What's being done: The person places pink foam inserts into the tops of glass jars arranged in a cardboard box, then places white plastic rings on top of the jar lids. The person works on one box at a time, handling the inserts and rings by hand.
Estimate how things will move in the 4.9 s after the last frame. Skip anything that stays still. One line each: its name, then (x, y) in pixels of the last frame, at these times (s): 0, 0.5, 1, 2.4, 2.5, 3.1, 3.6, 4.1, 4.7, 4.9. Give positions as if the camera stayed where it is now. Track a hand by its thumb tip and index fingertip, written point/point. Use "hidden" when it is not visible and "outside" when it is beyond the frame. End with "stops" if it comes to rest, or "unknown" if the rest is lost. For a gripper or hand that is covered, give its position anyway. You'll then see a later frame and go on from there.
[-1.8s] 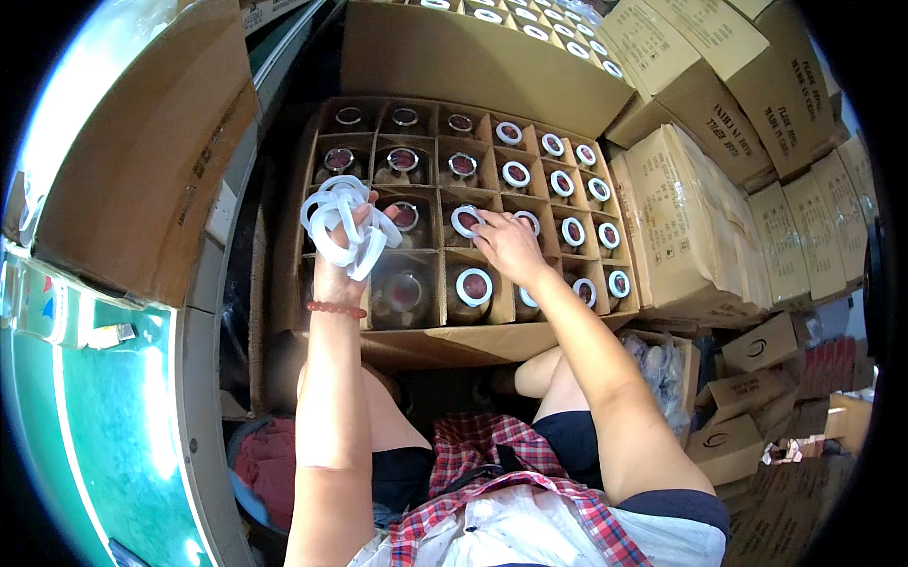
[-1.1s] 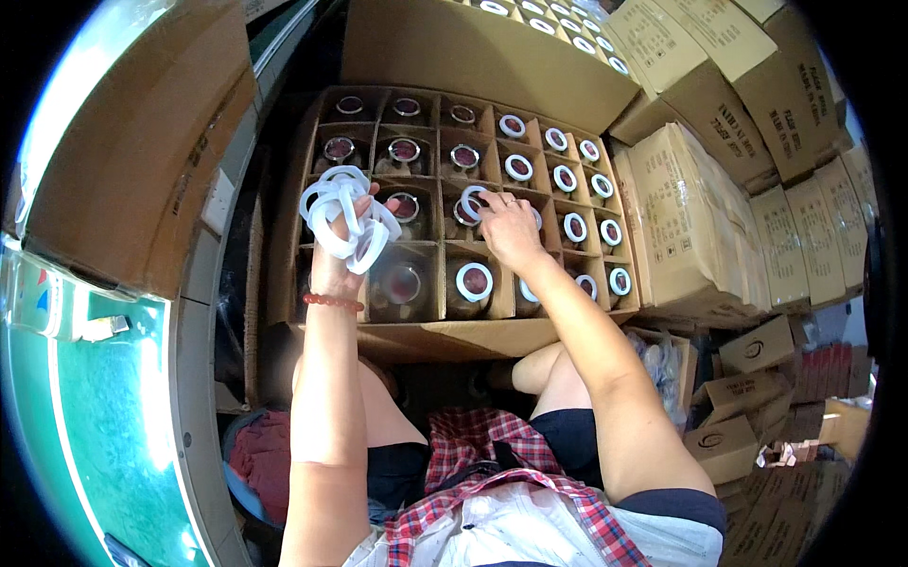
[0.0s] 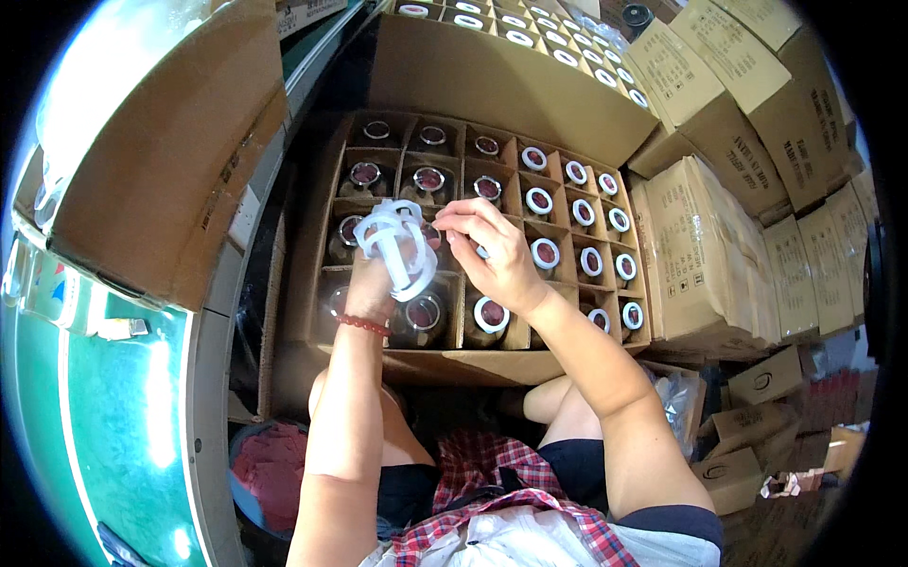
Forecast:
bunch of white plastic rings: (396, 247) (403, 252) (402, 252) (410, 253) (416, 251) (417, 253) (420, 253) (441, 268) (430, 251) (420, 250)
white plastic ring: hidden (477, 160) (497, 187) (485, 190) (491, 188) (488, 190) (488, 187) stops
white plastic ring: hidden hidden hidden hidden hidden hidden hidden hidden (426, 191) (473, 132)
left hand: (415, 234)/(412, 216) (428, 243)/(423, 218) (425, 242)/(420, 219) (430, 247)/(430, 220) (433, 247)/(432, 219) (439, 239)/(433, 219) (439, 246)/(438, 220) (449, 273)/(455, 231) (434, 247)/(426, 205) (428, 240)/(418, 210)
right hand: (451, 235)/(444, 217) (486, 166)/(479, 165) (505, 205)/(502, 198) (493, 184)/(490, 170) (493, 179)/(492, 172) (491, 194)/(488, 179) (502, 190)/(493, 176) (450, 217)/(435, 203) (445, 175)/(437, 174) (485, 138)/(485, 132)

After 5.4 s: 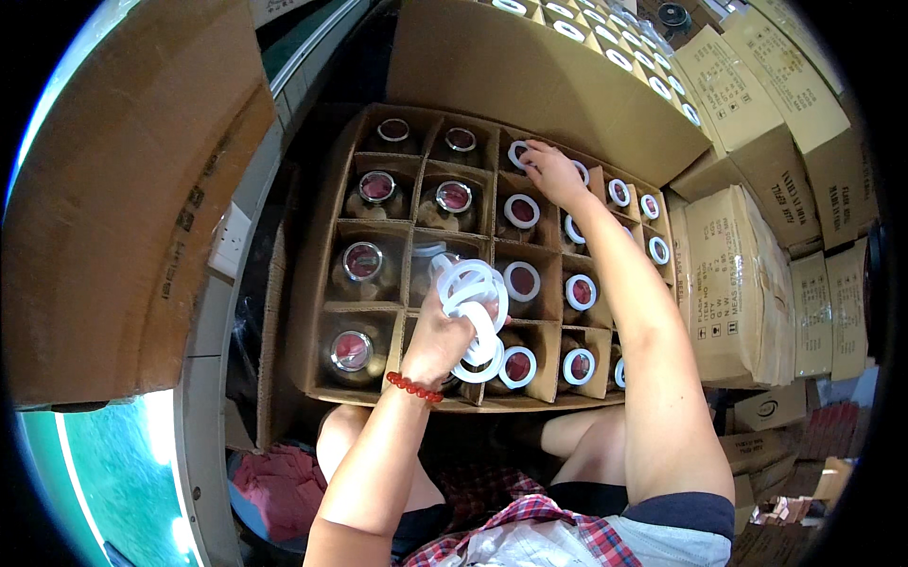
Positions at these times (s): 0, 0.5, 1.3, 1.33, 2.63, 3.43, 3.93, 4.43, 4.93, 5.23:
bunch of white plastic rings: (472, 312) (472, 313) (459, 297) (460, 297) (447, 289) (434, 286) (423, 281) (433, 290) (438, 281) (435, 281)
white plastic ring: hidden hidden (468, 118) (467, 124) (454, 141) stops
white plastic ring: hidden hidden hidden hidden (401, 223) (397, 129) (385, 131) stops
white plastic ring: hidden hidden hidden hidden hidden hidden hidden (384, 261) (379, 154) (378, 190)
left hand: (489, 309)/(483, 275) (488, 309)/(478, 258) (460, 293)/(453, 248) (461, 292)/(454, 249) (444, 284)/(429, 239) (432, 287)/(424, 248) (423, 284)/(412, 244) (429, 275)/(418, 241) (435, 278)/(427, 239) (432, 279)/(425, 239)
right hand: (529, 167)/(523, 155) (509, 162)/(506, 143) (472, 134)/(475, 126) (471, 138)/(474, 130) (426, 209)/(425, 218) (411, 124)/(417, 118) (406, 160)/(402, 158) (404, 245)/(390, 232) (396, 168)/(393, 158) (400, 209)/(391, 193)

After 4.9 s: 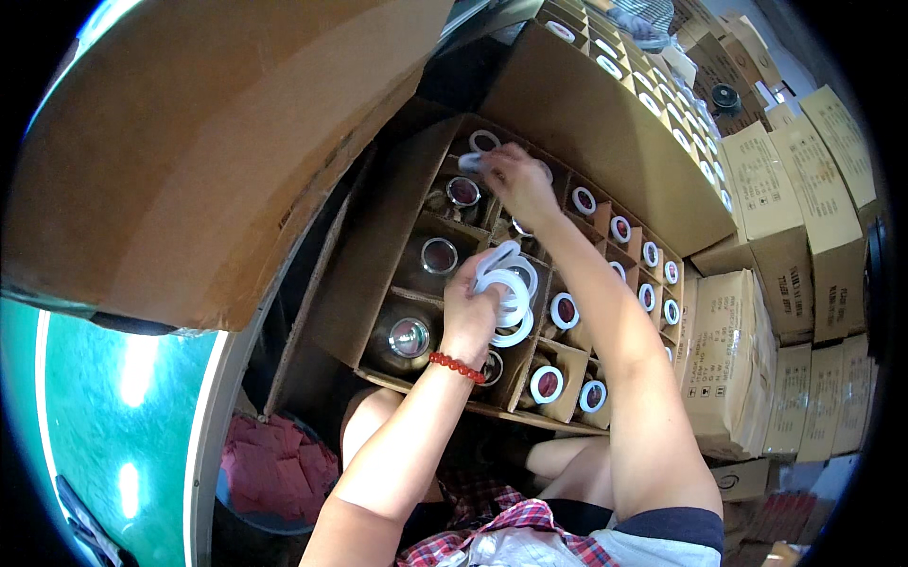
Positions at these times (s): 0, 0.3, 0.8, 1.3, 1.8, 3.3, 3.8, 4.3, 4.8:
bunch of white plastic rings: (504, 292) (501, 291) (508, 294) (506, 291) (496, 287) (520, 318) (528, 322) (525, 316) (490, 308)
white plastic ring: (475, 163) (460, 194) stops
left hand: (502, 288)/(503, 252) (499, 289)/(501, 252) (505, 291)/(505, 254) (505, 289)/(505, 252) (495, 283)/(492, 248) (525, 310)/(531, 274) (527, 314)/(533, 277) (524, 308)/(527, 272) (497, 293)/(498, 256)
right hand: (485, 180)/(483, 170) (473, 218)/(468, 201) (476, 208)/(462, 197) (465, 202)/(452, 192) (495, 188)/(490, 181) (536, 246)/(529, 233) (534, 239)/(525, 227) (524, 232)/(516, 206) (561, 264)/(555, 268)

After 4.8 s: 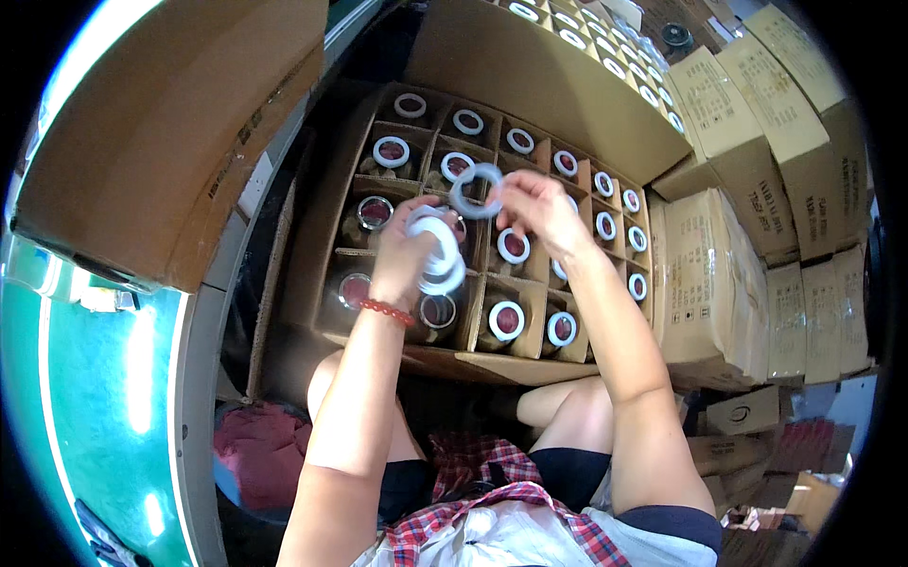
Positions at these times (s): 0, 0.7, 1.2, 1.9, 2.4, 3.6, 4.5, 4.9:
bunch of white plastic rings: (434, 251) (371, 230) (363, 229) (363, 226) (361, 223) (372, 230) (381, 253) (302, 230)
white plastic ring: (478, 190) (454, 227) stops
white plastic ring: (436, 212) (436, 212) (436, 212) (445, 190) (441, 310) stops
white plastic ring: hidden hidden hidden hidden hidden hidden (423, 197) (402, 179)
left hand: (437, 236)/(434, 201) (365, 207)/(364, 193) (353, 205)/(359, 191) (349, 201)/(355, 189) (342, 197)/(357, 193) (381, 208)/(381, 191) (401, 207)/(406, 206) (286, 211)/(294, 205)
right hand: (494, 197)/(491, 202) (469, 250)/(467, 237) (453, 228)/(458, 220) (461, 186)/(459, 182) (458, 333)/(456, 323) (414, 239)/(414, 208) (447, 204)/(438, 195) (414, 203)/(414, 195)

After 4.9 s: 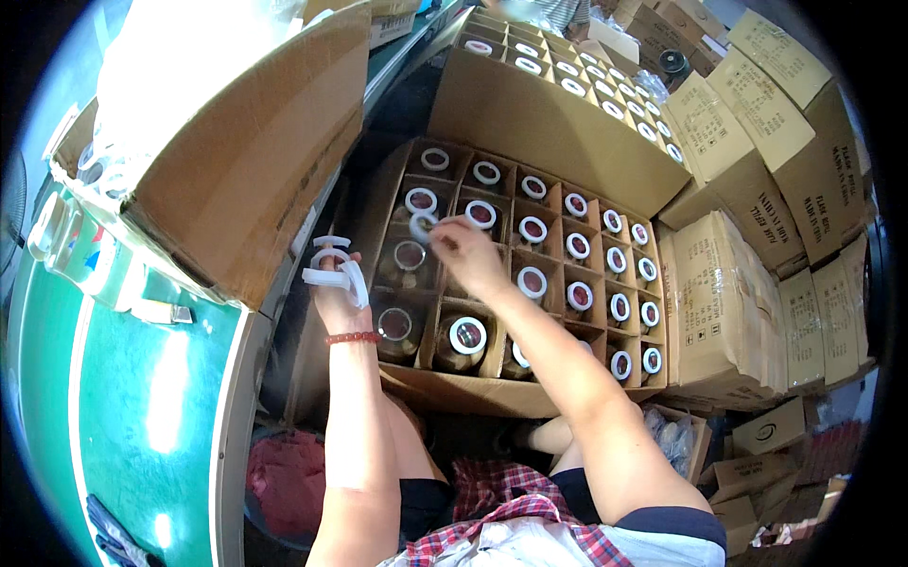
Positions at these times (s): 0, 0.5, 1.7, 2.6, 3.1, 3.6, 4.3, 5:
bunch of white plastic rings: (338, 272) (357, 269) (371, 275) (333, 273) (343, 272) (354, 271) (361, 269) (375, 271)
white plastic ring: (424, 227) (405, 257) hidden (404, 255) stops
white plastic ring: hidden hidden (391, 241) (387, 324) (393, 327) (392, 327) (393, 328) hidden
left hand: (322, 255)/(330, 250) (352, 246)/(353, 242) (382, 241)/(394, 241) (319, 250)/(327, 239) (338, 247)/(344, 238) (352, 244)/(356, 238) (365, 245)/(366, 241) (381, 246)/(382, 243)
right hand: (437, 247)/(436, 240) (412, 274)/(409, 262) (412, 260)/(405, 238) (407, 343)/(403, 333) (411, 354)/(397, 332) (396, 350)/(391, 334) (405, 356)/(392, 336) (393, 362)/(382, 332)

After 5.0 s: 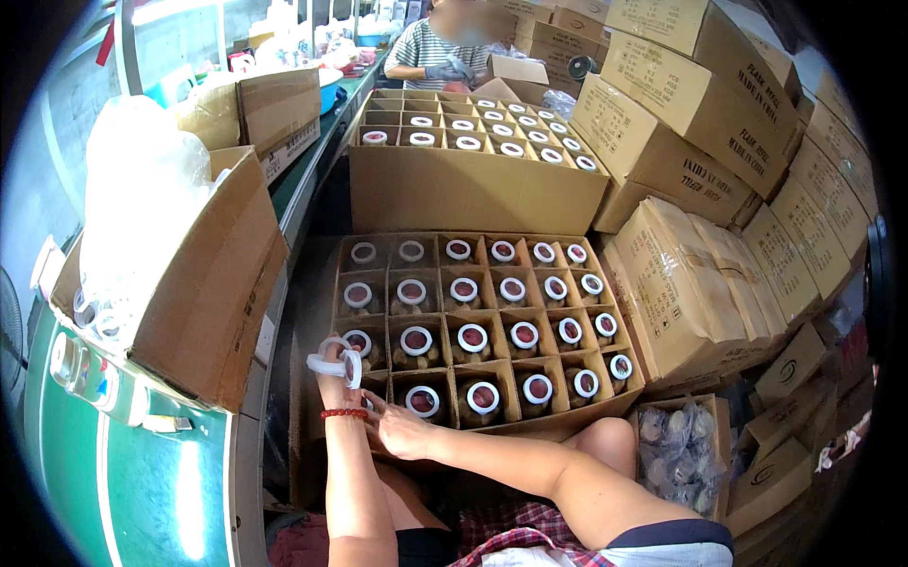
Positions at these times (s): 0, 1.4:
left hand: (335, 341)/(337, 338) (137, 306)/(135, 273)
right hand: (372, 435)/(356, 413) (596, 468)/(591, 464)

